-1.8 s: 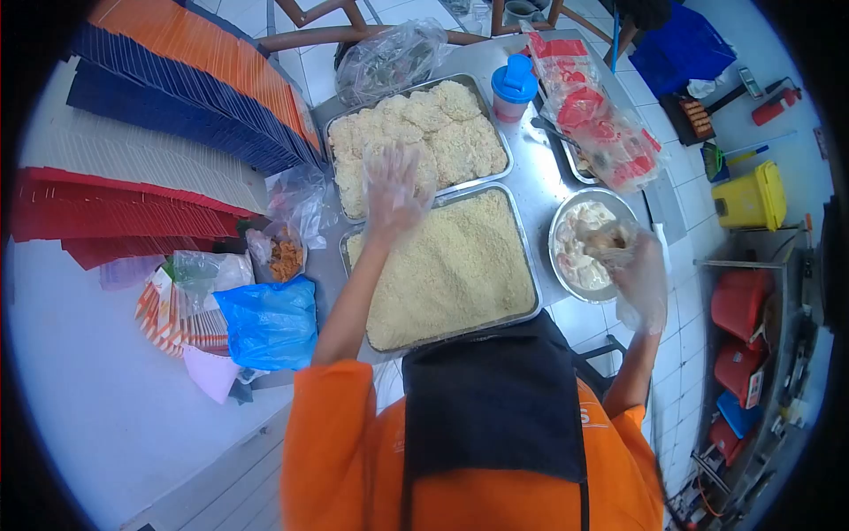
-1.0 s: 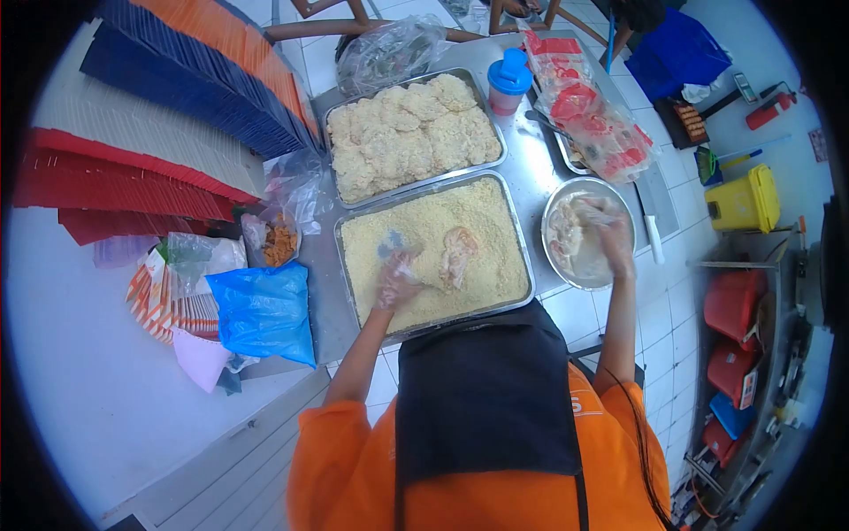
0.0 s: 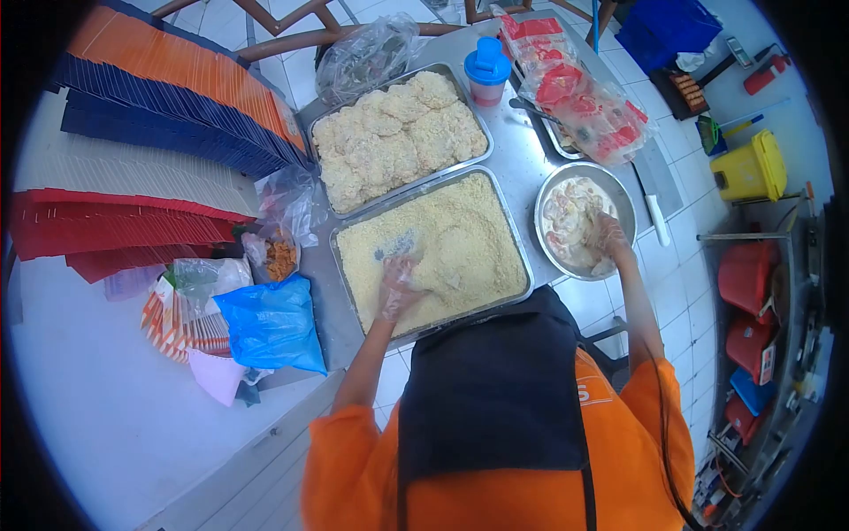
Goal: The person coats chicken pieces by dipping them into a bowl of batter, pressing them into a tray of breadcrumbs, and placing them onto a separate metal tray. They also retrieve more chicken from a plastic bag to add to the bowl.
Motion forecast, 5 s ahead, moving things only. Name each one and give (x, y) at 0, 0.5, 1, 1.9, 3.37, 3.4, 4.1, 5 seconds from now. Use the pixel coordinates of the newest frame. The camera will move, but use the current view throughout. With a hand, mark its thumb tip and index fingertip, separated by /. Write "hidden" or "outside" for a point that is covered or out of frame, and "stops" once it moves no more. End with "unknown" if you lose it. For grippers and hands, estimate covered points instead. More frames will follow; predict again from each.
chicken piece: hidden hidden hidden hidden (430, 273) (437, 274) (385, 265) (403, 227)
chicken piece: hidden hidden (604, 227) (574, 231) (592, 229) (592, 227) (592, 233) (584, 242)
left hand: (431, 287)/(418, 251) (450, 256)/(436, 233) (489, 237)/(466, 196) (478, 207)/(463, 171) (459, 290)/(453, 256) (471, 292)/(467, 255) (406, 252)/(390, 236) (427, 234)/(425, 198)
right hand: (587, 236)/(593, 212) (595, 240)/(602, 225) (604, 221)/(606, 204) (575, 233)/(574, 215) (592, 224)/(600, 210) (592, 224)/(599, 211) (590, 223)/(599, 209) (601, 246)/(605, 227)

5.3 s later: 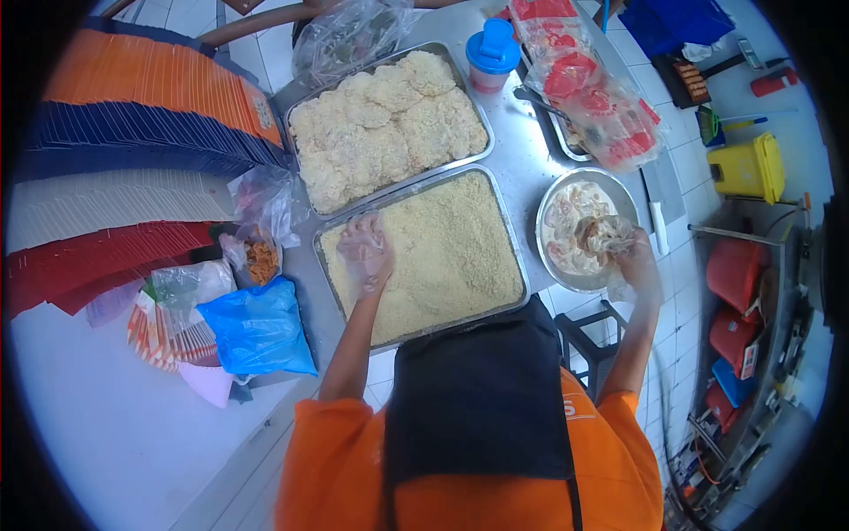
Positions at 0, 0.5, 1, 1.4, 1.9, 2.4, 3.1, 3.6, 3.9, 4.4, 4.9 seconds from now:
chicken piece: (363, 244) (371, 238) (385, 229) (358, 249) (358, 258) (363, 259) (368, 185) (374, 130) (382, 140) stops
chicken piece: (596, 236) (451, 257) (448, 252) (448, 252) (448, 252) (448, 252) (448, 252) (448, 252) (448, 252) (448, 252) (454, 244)
chicken piece: hidden hidden hidden hidden (585, 208) (599, 213) (598, 221) (601, 229) stops
left hand: (378, 227)/(371, 212) (388, 224)/(381, 208) (401, 220)/(395, 204) (364, 226)/(360, 216) (376, 230)/(359, 224) (390, 263)/(370, 242) (366, 187)/(357, 159) (388, 122)/(368, 114) (419, 270)/(398, 230) (446, 269)/(427, 234) (487, 253)/(476, 232)
right hand: (604, 245)/(604, 228) (464, 237)/(462, 230) (620, 225)/(619, 216) (596, 216)/(599, 201) (580, 202)/(591, 192) (595, 233)/(606, 215) (597, 226)/(600, 224) (594, 249)/(606, 228) (594, 253)/(606, 233) (597, 252)/(607, 242) (598, 247)/(607, 234)

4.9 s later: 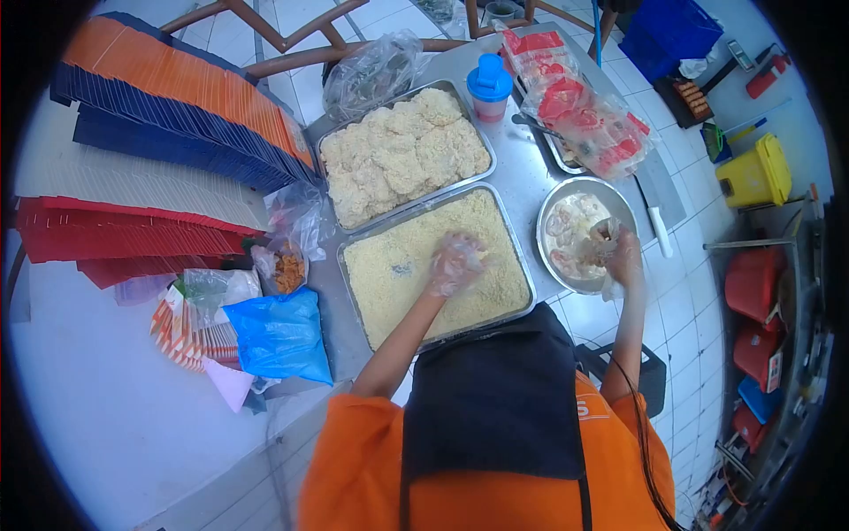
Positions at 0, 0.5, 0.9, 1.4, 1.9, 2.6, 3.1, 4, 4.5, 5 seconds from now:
chicken piece: (464, 255) (463, 250) (436, 242) (438, 243) (423, 251) (422, 242) (435, 236) (416, 247) (424, 240) (431, 229)
chicken piece: (601, 239) (599, 238) (599, 240) (599, 239) (553, 240) (470, 261) stops
left hand: (493, 259)/(483, 241) (486, 253)/(478, 235) (469, 246)/(459, 218) (470, 247)/(465, 218) (448, 245)/(436, 216) (439, 230)/(434, 214) (452, 231)/(450, 212) (434, 236)/(425, 218) (443, 231)/(434, 216) (451, 226)/(445, 205)
right hand: (594, 245)/(602, 231) (592, 248)/(602, 226) (590, 238)/(595, 221) (604, 217)/(605, 206) (544, 242)/(542, 219) (580, 213)/(577, 198) (596, 243)/(600, 230) (590, 231)/(594, 212) (591, 233)/(592, 215) (581, 224)/(580, 208)

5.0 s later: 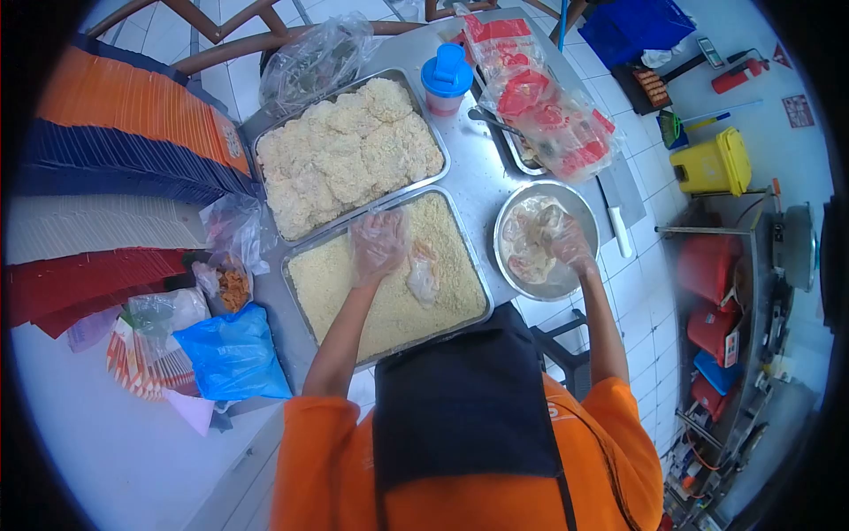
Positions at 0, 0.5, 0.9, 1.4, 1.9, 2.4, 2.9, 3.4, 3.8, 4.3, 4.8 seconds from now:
chicken piece: (379, 236) (365, 253) (360, 276) (381, 310) stops
chicken piece: (548, 230) (549, 235) (552, 255) (551, 254) (554, 251) stops
left hand: (400, 232)/(394, 210) (394, 250)/(378, 224) (368, 295)/(359, 248) (372, 314)/(349, 275) (425, 279)/(411, 277) (419, 279)/(399, 235) (405, 298)/(405, 275) (447, 245)/(436, 221) (444, 251)/(427, 212) (455, 252)/(444, 210) (450, 256)/(440, 218)
right hand: (541, 231)/(540, 213) (548, 249)/(548, 221) (543, 257)/(552, 242) (547, 256)/(552, 240) (546, 253)/(554, 240) stops

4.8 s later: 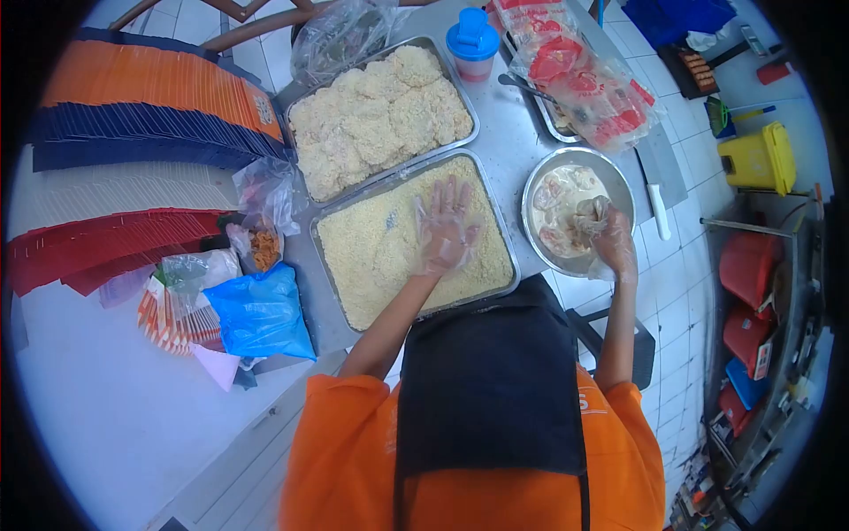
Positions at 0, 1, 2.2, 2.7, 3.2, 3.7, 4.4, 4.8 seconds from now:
chicken piece: hidden (441, 237) (418, 209) (431, 200) (418, 205) (401, 196) (403, 209) (404, 202)
chicken piece: (588, 218) (594, 221) (593, 215) (597, 235) (591, 229) (462, 220) (454, 228) (454, 228)
left hand: (477, 220)/(467, 181) (466, 236)/(445, 220) (444, 209)/(429, 196) (459, 214)/(465, 176) (440, 203)/(442, 176) (412, 175)/(416, 162) (420, 194)/(421, 185) (418, 189)/(416, 182)
right hand: (580, 219)/(590, 207) (587, 225)/(597, 218) (584, 221)/(589, 210) (589, 223)/(596, 209) (588, 223)/(592, 195) (466, 234)/(457, 221) (567, 205)/(564, 182) (555, 188)/(552, 178)

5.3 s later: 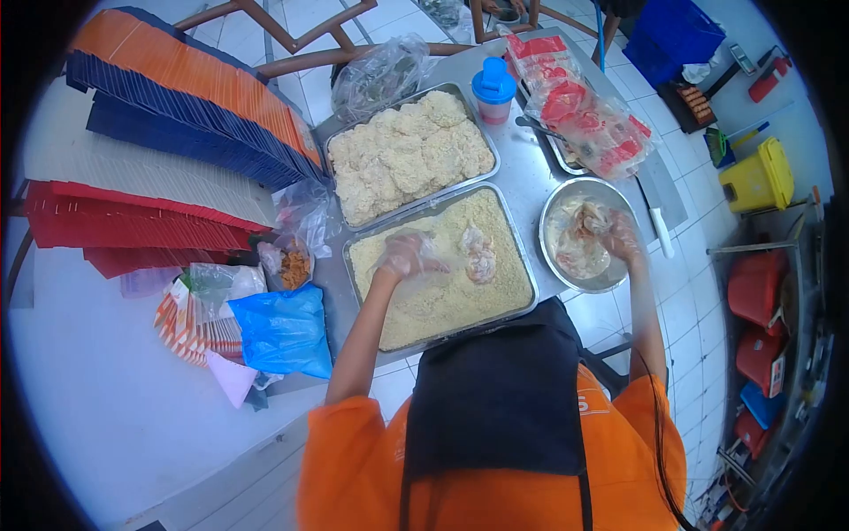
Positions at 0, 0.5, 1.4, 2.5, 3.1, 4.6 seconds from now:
chicken piece: (419, 300) (419, 300) (419, 300) (413, 267) (410, 278) (406, 275)
chicken piece: (414, 251) (427, 227) (432, 150) stops
chicken piece: (589, 223) (595, 225) (593, 230) (583, 241) (591, 238) (599, 239)
left hand: (446, 270)/(422, 236) (441, 238)/(425, 210) (421, 222)/(410, 200) (439, 256)/(427, 225) (434, 289)/(414, 255) (429, 268)/(423, 255)
right hand: (586, 226)/(598, 208) (601, 226)/(610, 210) (603, 224)/(611, 217) (589, 238)/(594, 219) (603, 228)/(605, 213) (611, 221)/(602, 218)

